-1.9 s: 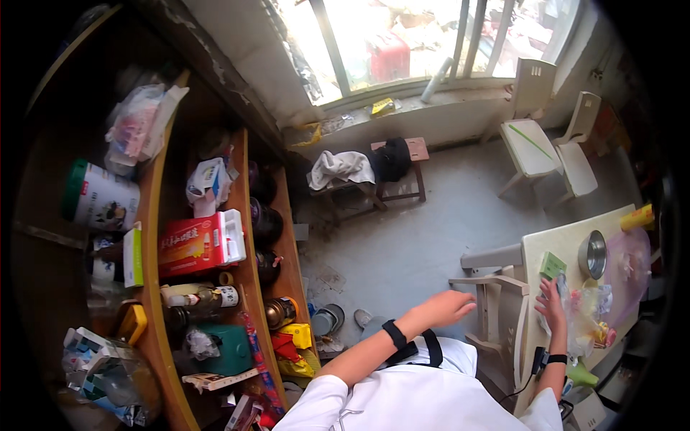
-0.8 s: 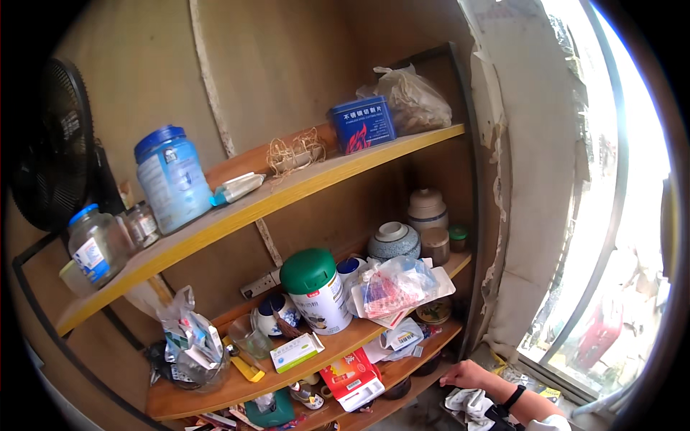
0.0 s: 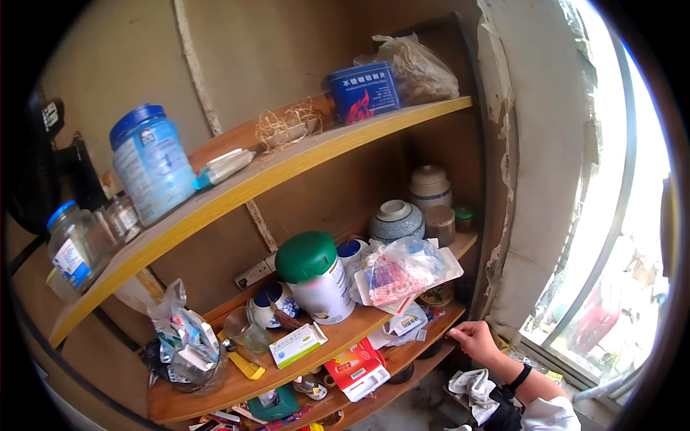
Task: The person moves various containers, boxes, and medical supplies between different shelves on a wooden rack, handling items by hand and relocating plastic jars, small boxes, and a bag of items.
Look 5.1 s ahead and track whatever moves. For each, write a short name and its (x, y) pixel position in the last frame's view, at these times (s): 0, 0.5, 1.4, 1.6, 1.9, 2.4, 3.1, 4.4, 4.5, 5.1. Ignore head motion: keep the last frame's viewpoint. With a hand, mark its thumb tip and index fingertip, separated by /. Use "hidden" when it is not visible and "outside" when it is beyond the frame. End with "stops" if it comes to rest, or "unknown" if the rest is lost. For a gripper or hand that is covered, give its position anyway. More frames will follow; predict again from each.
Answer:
blue rectangular tin: (363, 94) (363, 94) (363, 94) (363, 94) (363, 94) (363, 94) (352, 101) stops
left hand: outside (366, 427)/(364, 424) (375, 427)/(373, 423) (377, 429)/(375, 426) (371, 430)/(370, 426) (300, 353)/(298, 341) (250, 263)/(249, 247) (318, 319)/(316, 302) (329, 315)/(328, 300) (327, 347)/(323, 330)
right hand: (445, 339)/(445, 332) (450, 318)/(454, 323) (410, 323)/(392, 294) (415, 325)/(390, 298) (415, 325)/(388, 300) (408, 179)/(401, 155) (337, 102)/(356, 59) (391, 98)/(360, 55) (380, 101)/(345, 68) (364, 80)/(345, 51)

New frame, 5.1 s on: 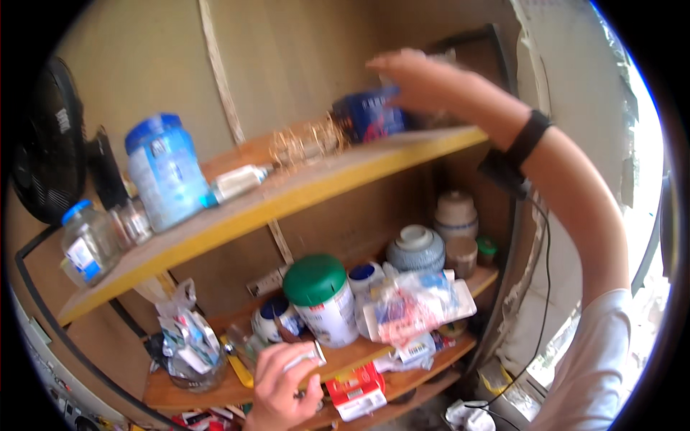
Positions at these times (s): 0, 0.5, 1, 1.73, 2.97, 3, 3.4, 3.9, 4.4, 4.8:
black plastic bag: (157, 350) (157, 350) (157, 350) (157, 350) (157, 350) (157, 350) (153, 356) (157, 381) (138, 382) (142, 385)
left hand: (315, 374)/(312, 360) (394, 404)/(396, 392) (440, 394)/(433, 363) (402, 421)/(398, 411) (165, 363)/(154, 351) (162, 355)/(148, 340) (146, 343)/(141, 341) (162, 403)/(154, 397) (143, 398)/(134, 391) (133, 382)/(131, 375)
right hand: (386, 99)/(366, 66) (445, 354)/(442, 365) (477, 348)/(440, 359) (447, 368)/(447, 354) outside outside outside outside outside outside

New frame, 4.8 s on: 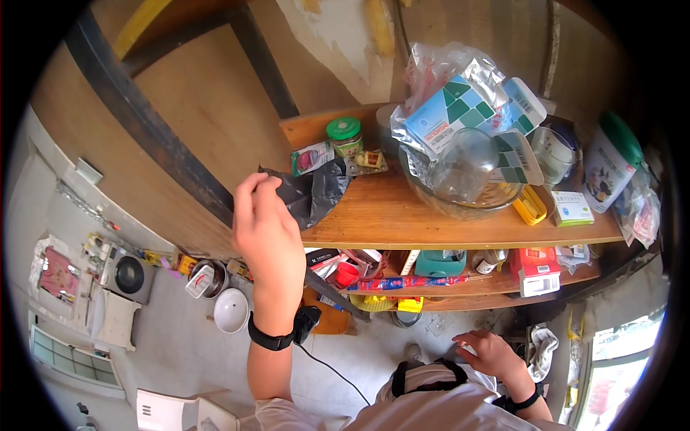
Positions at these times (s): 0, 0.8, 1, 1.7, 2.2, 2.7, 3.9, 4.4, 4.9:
black plastic bag: (313, 194) (326, 184) (321, 179) (351, 207) (351, 203) (357, 219) stops
small printed sachet: (313, 158) (313, 158) (313, 158) (313, 158) (313, 158) (318, 151) (315, 122) (336, 134) (325, 153)
left hand: (273, 189)/(274, 175) (332, 194)/(323, 194) (344, 194)/(330, 196) (365, 216)/(355, 191) (376, 203)/(365, 185) (320, 172)/(308, 174) (317, 130)/(299, 121) (339, 155)/(330, 134) (328, 158)/(312, 142)
right hand: (460, 350)/(457, 339) (457, 351)/(455, 341) (460, 349)/(458, 341) (452, 353)/(454, 344) (465, 345)/(465, 337) (473, 338)/(474, 331) (462, 339)/(464, 331) (461, 340)/(461, 331) (457, 341)/(457, 331)

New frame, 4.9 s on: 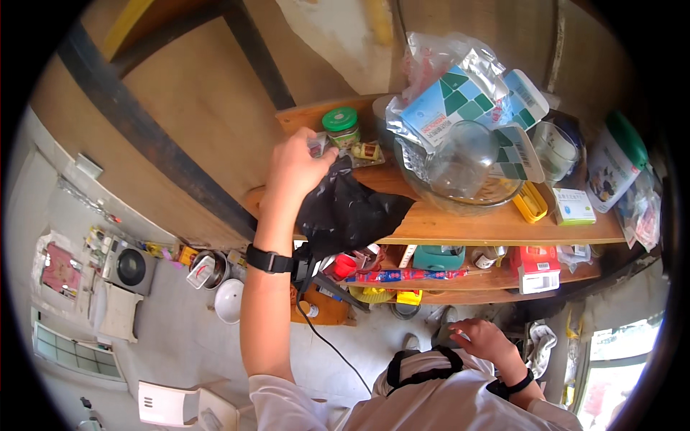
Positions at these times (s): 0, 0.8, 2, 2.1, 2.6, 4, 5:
black plastic bag: (347, 213) (347, 213) (347, 213) (347, 213) (347, 213) (336, 196) (342, 186)
small printed sachet: (319, 145) hidden hidden hidden hidden (302, 150) (302, 150)
left hand: (323, 150)/(307, 134) (351, 134)/(331, 104) (352, 129)/(357, 110) (353, 127)/(358, 106) (352, 118)/(364, 92) (383, 225)/(358, 205) (423, 223)/(395, 180)
right hand: (453, 336)/(453, 326) (459, 338)/(459, 330) (458, 347)/(458, 338) (458, 347)/(458, 338) (463, 345)/(463, 336) (463, 343)/(463, 332) (498, 323)/(496, 315)

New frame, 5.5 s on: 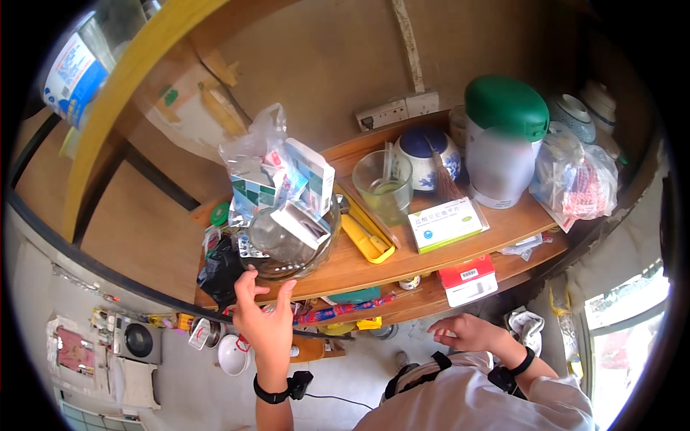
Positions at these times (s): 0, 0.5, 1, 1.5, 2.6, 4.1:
blue and green checkered medicine box: (253, 196) (253, 196) (273, 174) (274, 142) (313, 125) (302, 174)
blue and green checkered medicine box: (312, 177) (312, 177) (310, 146) (299, 133) (335, 124) (319, 167)
clear plastic bag with red logo: (259, 142) (259, 142) (259, 142) (259, 142) (275, 165) (260, 167)
left hand: (292, 279)/(257, 270) (249, 230)/(219, 212) (293, 180)/(258, 159) (273, 119)/(246, 102) (264, 154)/(274, 112) (258, 160)/(250, 139)
right hand: (437, 339)/(430, 329) (370, 157)/(367, 122) (322, 160)/(326, 128) (290, 106)/(311, 71) (320, 113)/(336, 40) (299, 152)/(296, 120)

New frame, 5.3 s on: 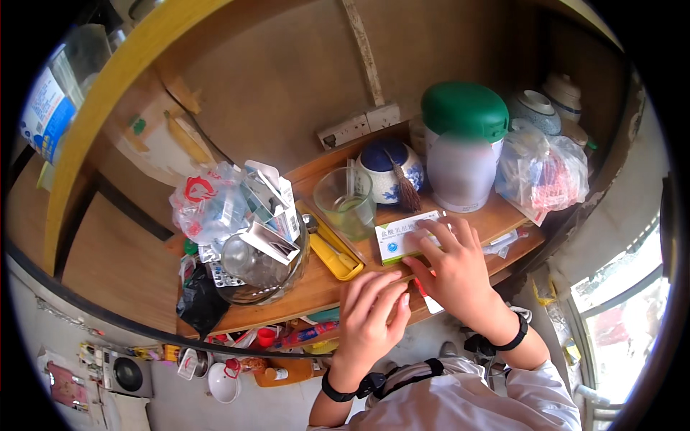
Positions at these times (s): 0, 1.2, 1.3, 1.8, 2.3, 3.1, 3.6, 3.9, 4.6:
left hand: (401, 294)/(402, 283) (353, 339)/(354, 334) (356, 336)/(357, 331) (366, 241)/(306, 208) (356, 208)/(289, 180) (379, 209)/(331, 171) (486, 165)/(421, 130) (487, 190)/(422, 153) (357, 263)/(334, 268)
right hand: (413, 260)/(417, 236) (438, 258)/(429, 237) (445, 277)/(436, 258) (477, 320)/(474, 309) (489, 323)/(483, 315) (501, 321)/(495, 313) (505, 324)/(501, 316) (493, 331)/(488, 324) (429, 350)/(415, 343)

